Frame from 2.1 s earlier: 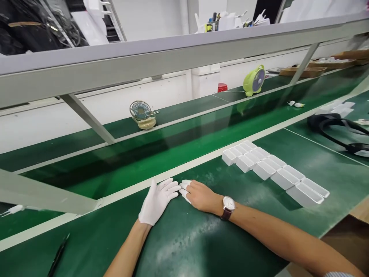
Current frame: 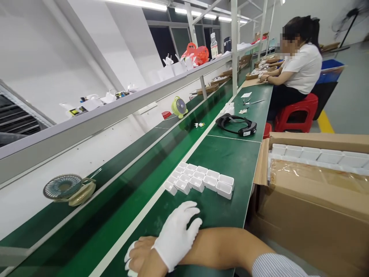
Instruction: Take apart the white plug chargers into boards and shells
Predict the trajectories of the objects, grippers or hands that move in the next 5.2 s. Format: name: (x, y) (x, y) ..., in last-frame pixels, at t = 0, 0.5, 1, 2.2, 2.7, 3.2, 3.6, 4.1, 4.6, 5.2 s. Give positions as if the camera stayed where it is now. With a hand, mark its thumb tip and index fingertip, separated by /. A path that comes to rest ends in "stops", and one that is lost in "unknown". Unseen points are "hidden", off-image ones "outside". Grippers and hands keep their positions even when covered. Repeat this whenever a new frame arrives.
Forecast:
white plastic charger shell: (224, 190) (222, 188) (134, 237) outside stops
left hand: (196, 221)/(197, 212) (233, 204)/(238, 202) (136, 251)/(133, 255) outside outside outside outside outside outside outside

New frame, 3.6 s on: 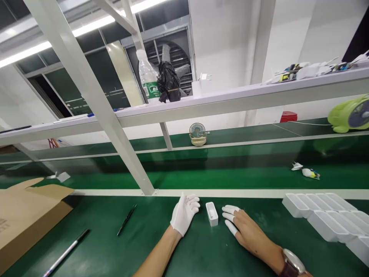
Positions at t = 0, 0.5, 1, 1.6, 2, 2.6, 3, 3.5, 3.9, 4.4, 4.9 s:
white plastic charger shell: (212, 213) (212, 213) (212, 213) (212, 213) (212, 213) (212, 213) (212, 213) (212, 213) (212, 209) (210, 211) (214, 222)
circuit board with white plug: (307, 172) (307, 172) (307, 172) (307, 172) (307, 172) (239, 174) (232, 177) (240, 224) (243, 225) (244, 226) (223, 225)
left hand: (185, 191)/(192, 197) (186, 190)/(194, 196) (186, 191)/(196, 195) (190, 192)/(201, 198) (189, 192)/(200, 198) (188, 189)/(197, 195) (189, 190)/(195, 196) (200, 197)/(202, 196) (220, 221)/(208, 194) (218, 222)/(212, 203) (219, 230)/(218, 211)
right hand: (230, 222)/(221, 214) (231, 222)/(222, 213) (231, 222)/(222, 213) (235, 227)/(228, 218) (234, 229)/(227, 218) (238, 189)/(236, 180) (232, 181)/(234, 174) (251, 237)/(247, 214) (239, 227)/(244, 213) (253, 234)/(245, 211) (240, 237)/(230, 217)

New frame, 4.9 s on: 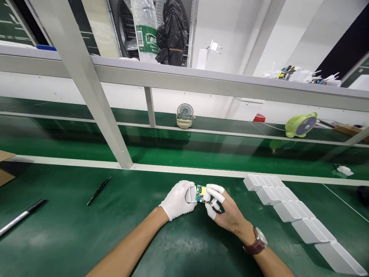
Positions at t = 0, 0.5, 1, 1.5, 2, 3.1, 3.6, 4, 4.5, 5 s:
white plastic charger shell: (191, 194) (193, 195) (194, 197) (193, 197) (194, 198) (190, 202) (191, 197) (195, 202) (194, 201) (195, 198)
circuit board with white plug: (202, 194) (202, 199) (201, 199) (200, 199) (199, 199) (192, 192) (195, 184) (194, 194) (189, 193) (191, 186)
left hand: (194, 200)/(196, 185) (197, 204)/(197, 186) (199, 204)/(199, 188) (198, 204)/(200, 189) (200, 205)/(200, 191) (173, 179)/(191, 179) (169, 174)/(189, 179) (192, 196)/(193, 183) (191, 192)/(192, 186) (192, 192)/(191, 179)
right hand: (211, 204)/(207, 189) (213, 206)/(207, 192) (211, 207)/(205, 193) (210, 208)/(203, 195) (209, 208)/(202, 193) (201, 208)/(194, 198) (202, 202)/(196, 194) (197, 207)/(190, 201) (196, 207)/(191, 200) (200, 201)/(196, 190)

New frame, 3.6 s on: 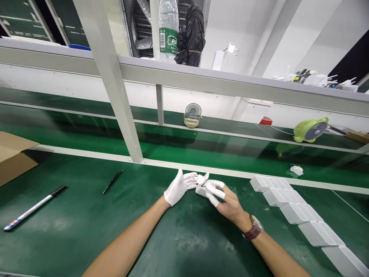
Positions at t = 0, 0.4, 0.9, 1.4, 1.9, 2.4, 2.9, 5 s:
white plastic charger shell: (202, 190) (204, 195) (203, 195) (205, 192) (206, 190) (207, 192) (208, 192) (215, 197)
circuit board with white plug: (201, 181) (202, 188) (200, 187) (203, 180) (200, 185) (201, 187) (202, 187) (210, 189)
black tweezers: (113, 181) (113, 181) (113, 181) (113, 181) (113, 181) (113, 181) (113, 181) (226, 190)
left hand: (180, 168)/(198, 174) (202, 189)/(202, 178) (200, 186)/(201, 181) (202, 186)/(200, 175) (204, 197)/(204, 179) (208, 196)/(205, 184) (208, 196)/(206, 183) (231, 202)/(220, 189)
right hand: (211, 196)/(207, 188) (205, 201)/(200, 195) (204, 201)/(200, 194) (209, 195)/(205, 185) (213, 187)/(207, 191) (212, 187)/(206, 195) (212, 188)/(204, 192) (237, 196)/(233, 190)

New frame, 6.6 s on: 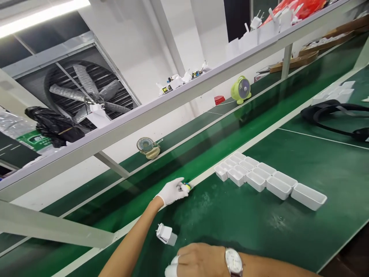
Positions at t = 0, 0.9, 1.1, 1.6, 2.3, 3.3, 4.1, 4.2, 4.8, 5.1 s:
white plastic charger shell: (167, 236) (168, 234) (160, 246) (163, 260) (167, 264) (165, 263) (164, 265) stops
circuit board with white plug: (162, 231) (166, 230) (153, 239) (158, 248) (162, 247) (158, 248) (159, 250) stops
black tweezers: (185, 271) (182, 243) (192, 228) (192, 253) (194, 262) (189, 249) (192, 262) (192, 263) (193, 271) (194, 266)
circuit board with white plug: (185, 188) (205, 213) stops
left hand: (185, 192)/(182, 179) (174, 234)/(165, 217) (153, 233)/(160, 232) (158, 238)/(164, 244) (165, 239)/(168, 250) (160, 240)/(165, 245) (162, 240)/(164, 253) (163, 240)/(164, 253) (163, 249)/(165, 254) (164, 248)/(165, 253)
right hand: outside (178, 253)/(166, 245) (179, 242)/(173, 235) (181, 267)/(170, 258) (184, 271)/(169, 267) (180, 257)/(174, 249) outside/(169, 270) outside/(168, 270) outside outside/(168, 276)

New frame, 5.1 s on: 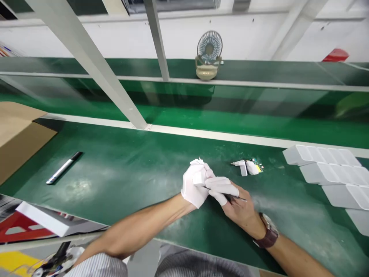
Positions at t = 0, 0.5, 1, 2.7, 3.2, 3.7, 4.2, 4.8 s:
white plastic charger shell: (199, 177) (197, 172) (198, 173) (201, 178) (200, 176) (192, 164) (191, 162) (204, 169)
circuit board with white plug: (198, 164) (196, 162) (197, 163) (198, 162) (197, 160) (191, 156) stops
black tweezers: (229, 195) (242, 179) (235, 184) (230, 192) (228, 193) (230, 185) (228, 185) (243, 179)
left hand: (203, 164)/(202, 168) (194, 153)/(204, 164) (195, 154)/(201, 163) (207, 173)/(200, 167) (204, 164)/(204, 164) (183, 146)/(194, 156) (180, 146)/(196, 154) (208, 162)/(203, 156)
right hand: (213, 196)/(209, 189) (233, 178)/(230, 173) (224, 187)/(225, 182) (216, 194)/(212, 190) (215, 194)/(213, 188) (223, 187)/(221, 178) (221, 188)/(221, 177) (233, 178)/(233, 167)

